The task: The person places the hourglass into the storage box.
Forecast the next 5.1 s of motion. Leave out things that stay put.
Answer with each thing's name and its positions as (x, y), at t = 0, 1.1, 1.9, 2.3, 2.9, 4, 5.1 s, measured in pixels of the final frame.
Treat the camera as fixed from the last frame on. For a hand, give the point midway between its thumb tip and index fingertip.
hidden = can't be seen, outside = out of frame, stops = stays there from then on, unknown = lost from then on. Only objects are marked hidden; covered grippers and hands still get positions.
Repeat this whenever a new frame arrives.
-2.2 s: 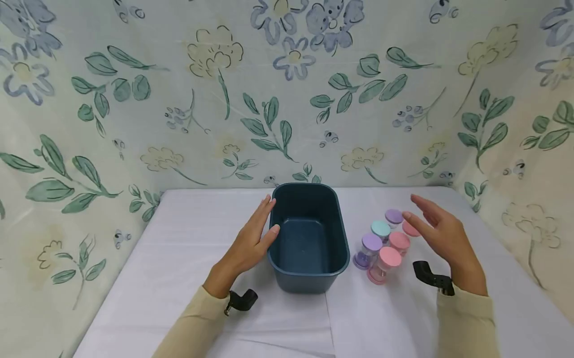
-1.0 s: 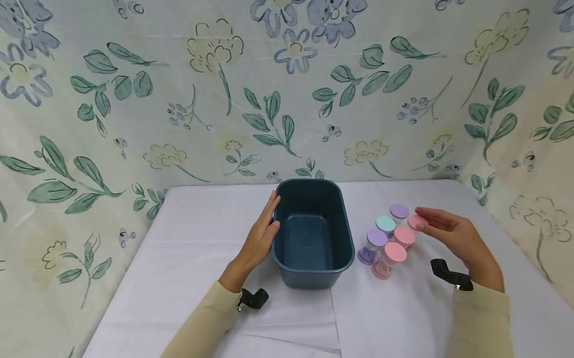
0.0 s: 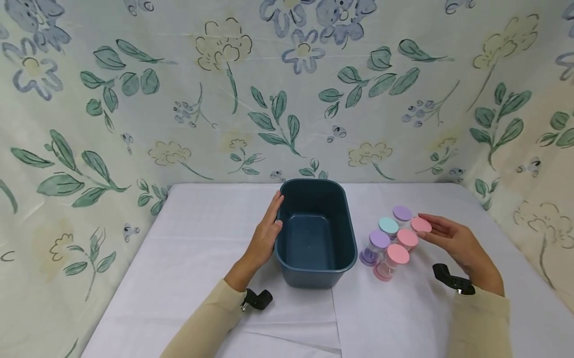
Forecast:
pink hourglass: (416, 231) (420, 229) (421, 225) (426, 223) (436, 217) (419, 204) (376, 202)
right hand: (427, 224) (433, 221) (435, 215) (440, 213) (452, 205) (435, 194) (387, 188)

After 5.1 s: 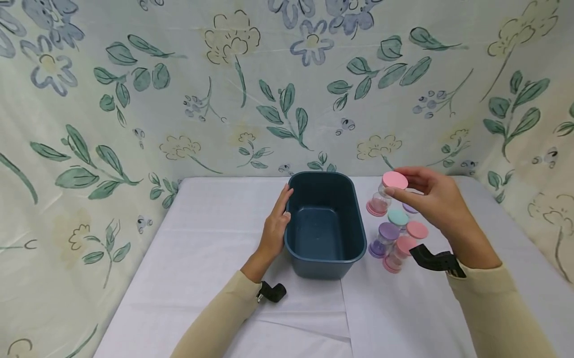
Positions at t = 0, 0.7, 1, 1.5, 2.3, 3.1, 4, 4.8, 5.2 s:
pink hourglass: (386, 194) (352, 206) (339, 214) (318, 230) (307, 242) (303, 246) stops
right hand: (398, 181) (360, 198) (344, 206) (322, 223) (309, 237) (305, 242) (306, 242) (306, 237) (307, 234)

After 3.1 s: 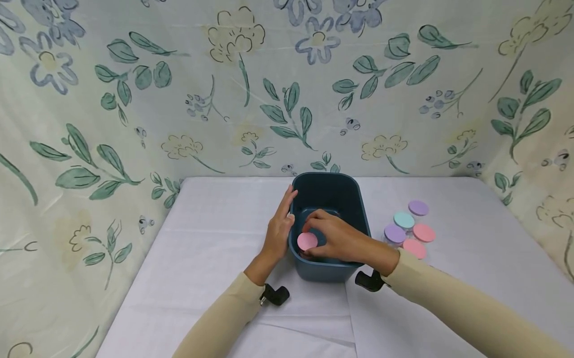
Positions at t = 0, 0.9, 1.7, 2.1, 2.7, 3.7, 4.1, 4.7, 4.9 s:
right hand: (309, 244) (310, 245) (311, 240) (312, 237) (315, 235) (371, 219) (397, 216) (423, 218) (427, 220)

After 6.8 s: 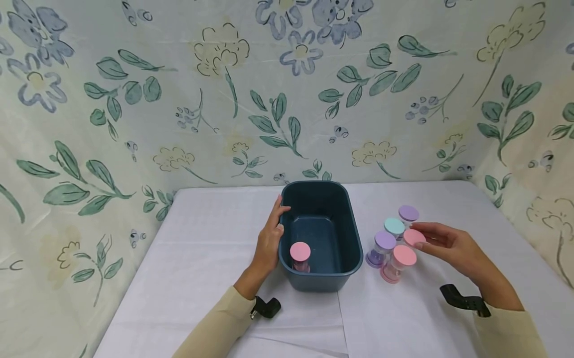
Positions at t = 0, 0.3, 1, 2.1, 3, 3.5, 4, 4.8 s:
pink hourglass: (410, 243) (409, 243) (410, 243) (413, 241) (416, 240) (424, 234) (427, 227) (398, 216)
right hand: (420, 236) (419, 238) (418, 239) (422, 236) (429, 231) (437, 223) (442, 214) (412, 202)

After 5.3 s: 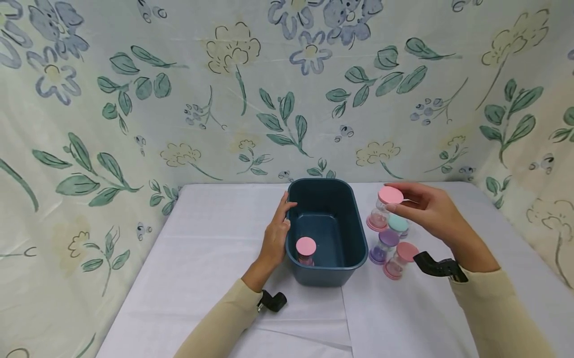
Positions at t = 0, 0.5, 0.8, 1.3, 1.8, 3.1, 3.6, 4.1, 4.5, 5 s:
pink hourglass: (383, 210) (375, 204) (369, 201) (355, 201) (337, 201) (309, 206) (305, 202) (301, 199) (301, 201) (303, 206)
right hand: (393, 197) (383, 193) (377, 191) (360, 189) (344, 190) (313, 196) (309, 192) (304, 189) (304, 191) (307, 196)

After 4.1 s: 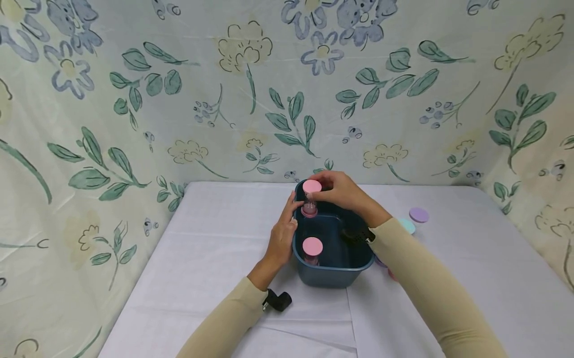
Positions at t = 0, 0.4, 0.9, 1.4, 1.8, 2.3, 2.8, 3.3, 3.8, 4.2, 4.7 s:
pink hourglass: (310, 199) (310, 201) (312, 206) (314, 207) (314, 211) stops
right hand: (313, 189) (312, 192) (315, 196) (318, 197) (317, 202) (316, 203) (316, 203) (314, 203) (315, 201) (316, 194) (317, 188)

